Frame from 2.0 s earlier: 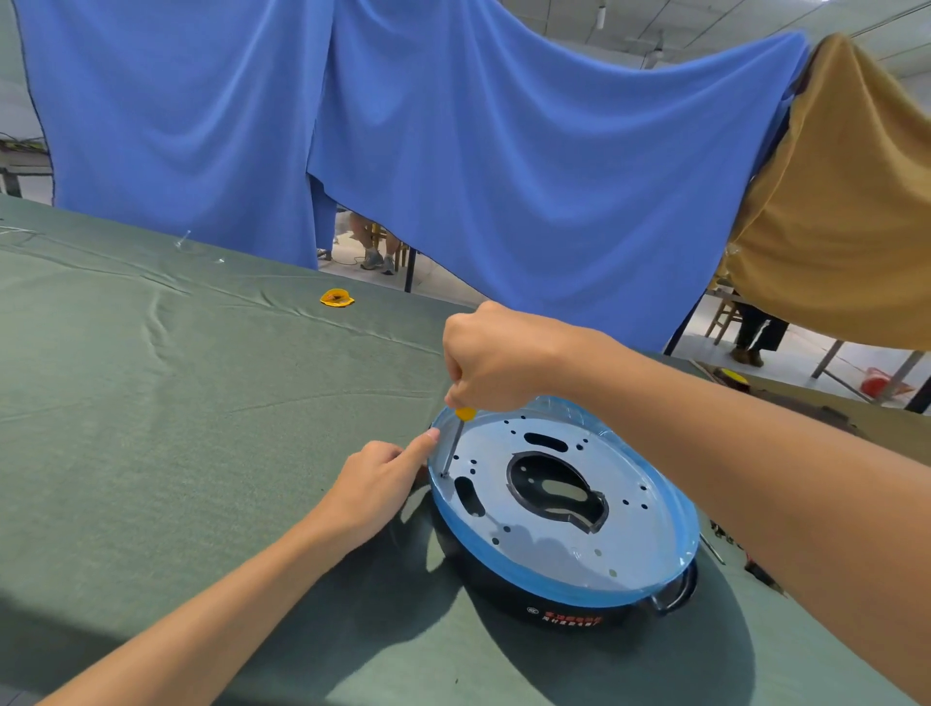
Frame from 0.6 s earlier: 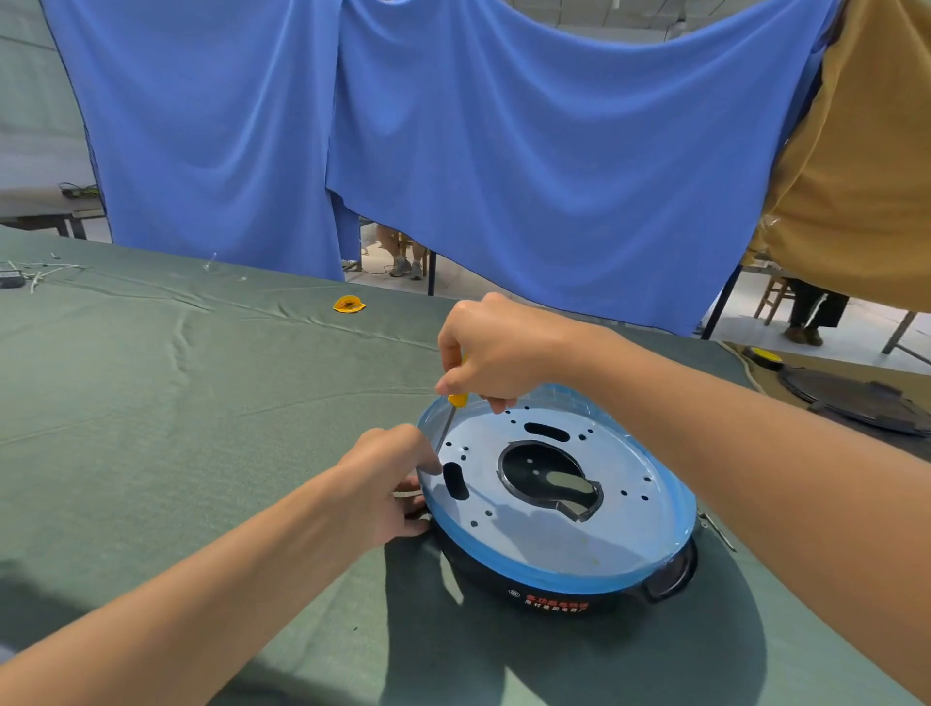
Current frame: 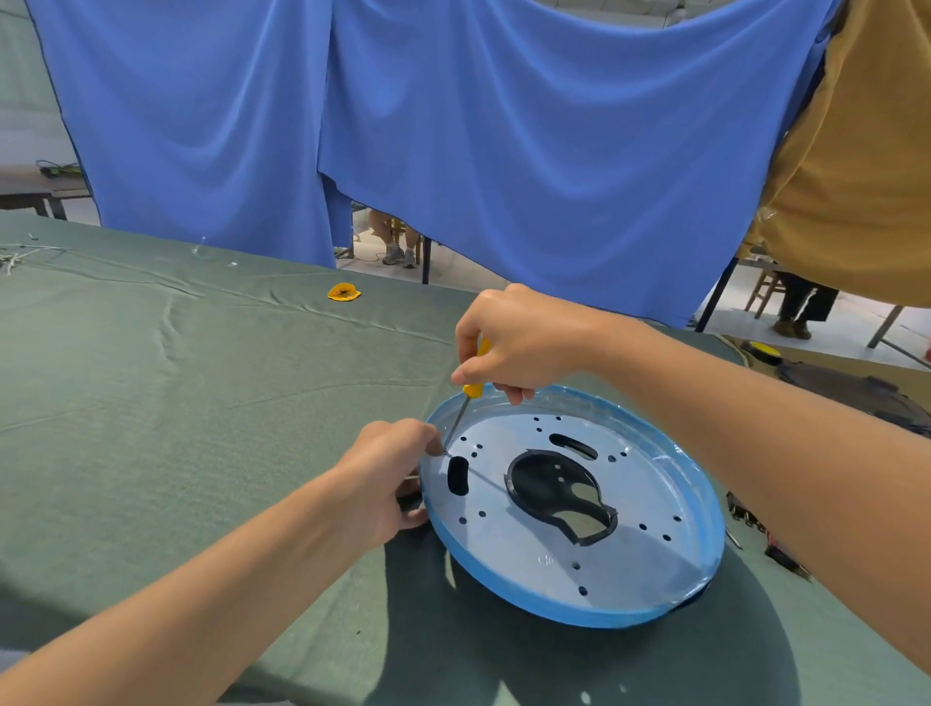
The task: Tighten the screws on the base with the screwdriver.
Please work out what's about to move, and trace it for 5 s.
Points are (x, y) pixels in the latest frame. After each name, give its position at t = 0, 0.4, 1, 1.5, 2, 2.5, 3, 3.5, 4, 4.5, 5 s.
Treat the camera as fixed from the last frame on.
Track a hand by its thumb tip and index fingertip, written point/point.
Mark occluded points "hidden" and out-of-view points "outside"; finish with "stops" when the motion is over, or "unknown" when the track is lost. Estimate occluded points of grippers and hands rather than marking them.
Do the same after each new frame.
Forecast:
left hand: (439, 459)/(443, 448) (425, 455)/(443, 462) (477, 502)/(485, 462) (473, 490)/(478, 453) stops
right hand: (449, 370)/(475, 378) (452, 370)/(475, 379) (457, 365)/(486, 381) (454, 355)/(488, 374) (437, 356)/(476, 364) (463, 372)/(458, 360) (455, 344)/(472, 354) (446, 344)/(487, 358) (439, 379)/(449, 365) (461, 357)/(460, 361) (470, 347)/(486, 368)

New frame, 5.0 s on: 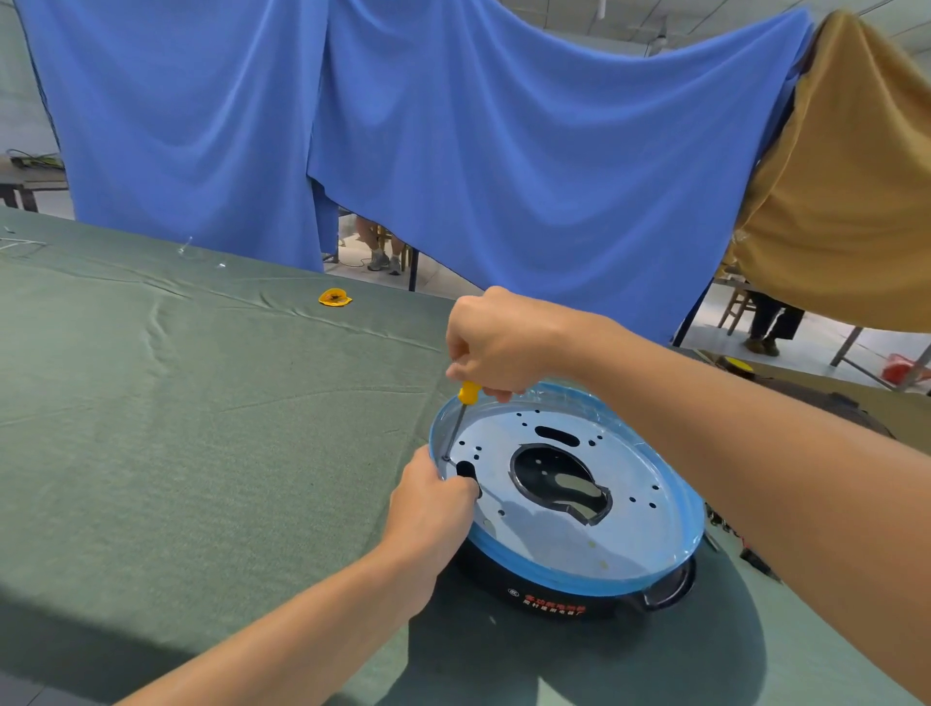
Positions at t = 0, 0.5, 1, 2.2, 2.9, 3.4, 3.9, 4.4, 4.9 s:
yellow-handled screwdriver: (468, 395) (533, 336) (526, 437) (571, 481) (524, 382) (480, 410) (468, 415) (466, 412) (469, 405)
left hand: (467, 491)/(473, 458) (454, 444)/(445, 462) (436, 458)/(438, 451) (460, 455)/(458, 453) (475, 411)/(435, 431) (465, 400)/(447, 426) (463, 402)/(451, 422) (462, 399)/(453, 425) (462, 406)/(449, 428)
right hand: (469, 356)/(485, 377) (520, 289)/(551, 296) (499, 458)/(515, 468) (523, 464)/(529, 467) (501, 401)/(517, 405) (461, 427)/(455, 428) (465, 425)/(464, 435) (467, 426)/(466, 435) (458, 420)/(467, 425)

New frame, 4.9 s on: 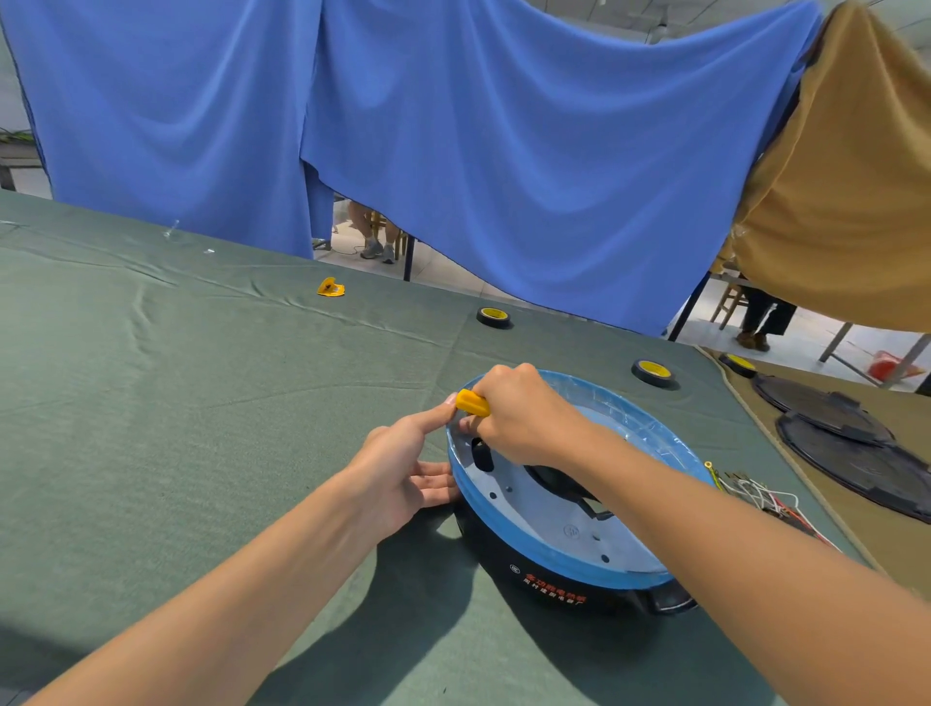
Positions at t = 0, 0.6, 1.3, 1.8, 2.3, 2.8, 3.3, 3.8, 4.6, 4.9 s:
yellow-handled screwdriver: (474, 405) (478, 406) (479, 404) (478, 406) (479, 402) (484, 406) (480, 408) (493, 405) (516, 333) (501, 355)
left hand: (467, 406)/(453, 428) (468, 402)/(451, 426) (469, 403)/(436, 434) (470, 399)/(434, 432) (462, 397)/(456, 441) (461, 422)/(465, 443) (459, 425)/(464, 444) (461, 421)/(466, 446) stops
right hand: (462, 420)/(471, 425) (457, 424)/(468, 433) (460, 427)/(461, 429) (460, 421)/(467, 431) (452, 421)/(459, 427) (461, 425)/(472, 431) (456, 420)/(469, 433) (456, 419)/(485, 431) (503, 283)/(526, 309) (487, 310)/(503, 315)

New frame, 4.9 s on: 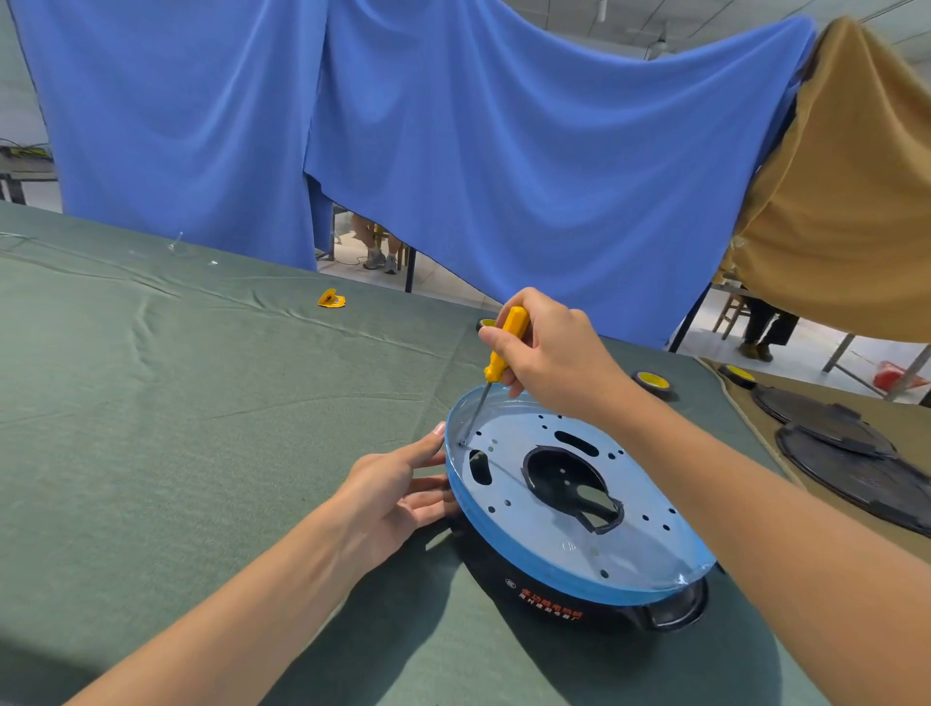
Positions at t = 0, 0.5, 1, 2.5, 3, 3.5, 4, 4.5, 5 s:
yellow-handled screwdriver: (496, 368) (496, 378) (490, 380) (485, 376) (486, 375) (491, 381) (498, 389) (495, 383) (485, 390)
left hand: (458, 430)/(457, 453) (458, 429)/(460, 449) (458, 428)/(460, 449) (462, 433)/(439, 458) (463, 423)/(422, 453) (461, 424)/(427, 454) stops
right hand: (481, 323)/(498, 328) (460, 335)/(496, 347) (464, 350)/(492, 341) (452, 338)/(484, 337) (459, 340)/(486, 342) (451, 340)/(498, 343) (470, 362)/(524, 371) (491, 353)/(512, 373) (476, 376)/(479, 376)

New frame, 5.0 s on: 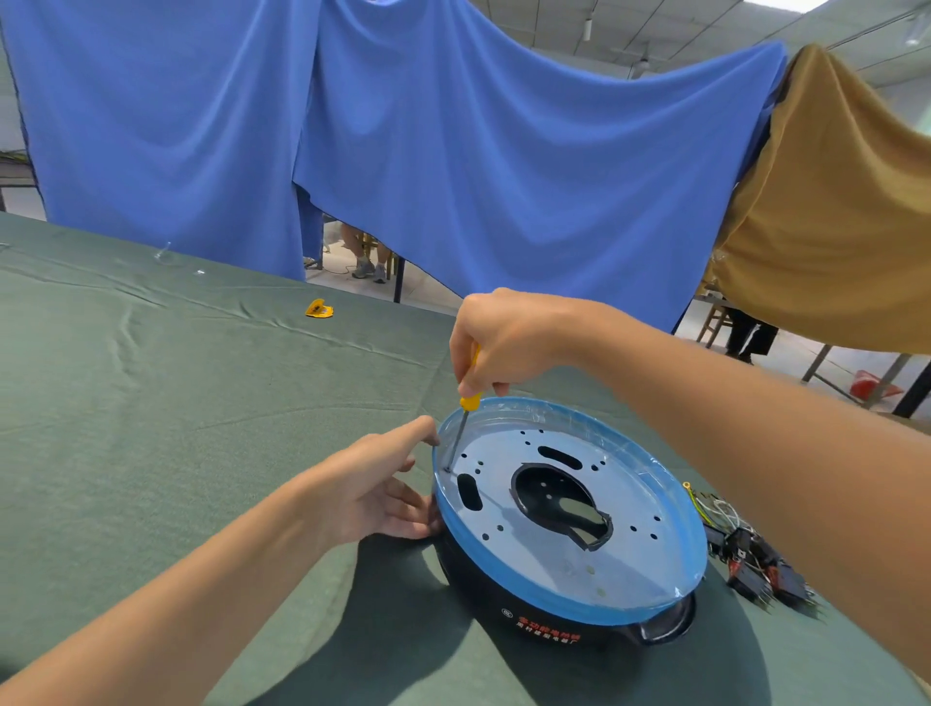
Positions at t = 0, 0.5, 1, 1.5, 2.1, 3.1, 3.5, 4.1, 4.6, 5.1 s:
yellow-handled screwdriver: (470, 400) (472, 413) (473, 425) (472, 432) (471, 432) (477, 426) (479, 430) (469, 425) (477, 428) (482, 429)
round blue and black cooker base: (566, 515) (575, 529) stops
left hand: (448, 448)/(419, 467) (453, 462)/(434, 481) (455, 454)/(439, 478) stops
right hand: (461, 386)/(464, 387) (457, 397)/(466, 402) (447, 388)/(494, 410) (466, 404)/(497, 422) (453, 402)/(499, 408) (440, 391)/(481, 397) (435, 395)/(477, 395) (442, 413)/(478, 407) (457, 404)/(498, 403) (450, 385)/(511, 398)

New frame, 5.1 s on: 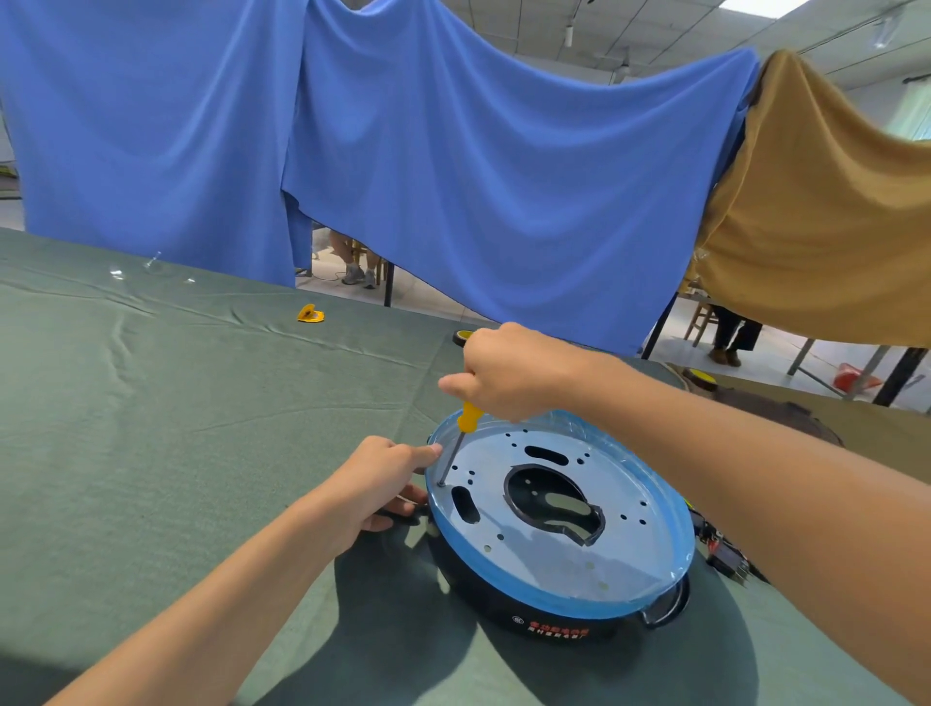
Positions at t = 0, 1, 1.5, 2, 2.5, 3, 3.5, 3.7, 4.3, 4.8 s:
yellow-handled screwdriver: (468, 421) (482, 426) (445, 419) (464, 418) (456, 419) (463, 416) (460, 417) (464, 418) (510, 458) (545, 491)
left hand: (440, 442)/(434, 472) (435, 443)/(429, 471) (430, 439)/(404, 486) (431, 435)/(410, 479) (428, 438)/(405, 481) (429, 443)/(445, 430) (466, 448)/(466, 447) (473, 465)/(468, 446) (454, 482)/(439, 483) (444, 474)/(442, 488)
right hand: (437, 380)/(495, 390) (479, 406)/(499, 433) (440, 416)/(429, 408) (458, 378)/(490, 391) (441, 381)/(479, 383) (451, 401)/(463, 382) (439, 404)/(460, 388) (440, 410)/(469, 397) (512, 477)/(525, 495) (474, 481)/(501, 470)

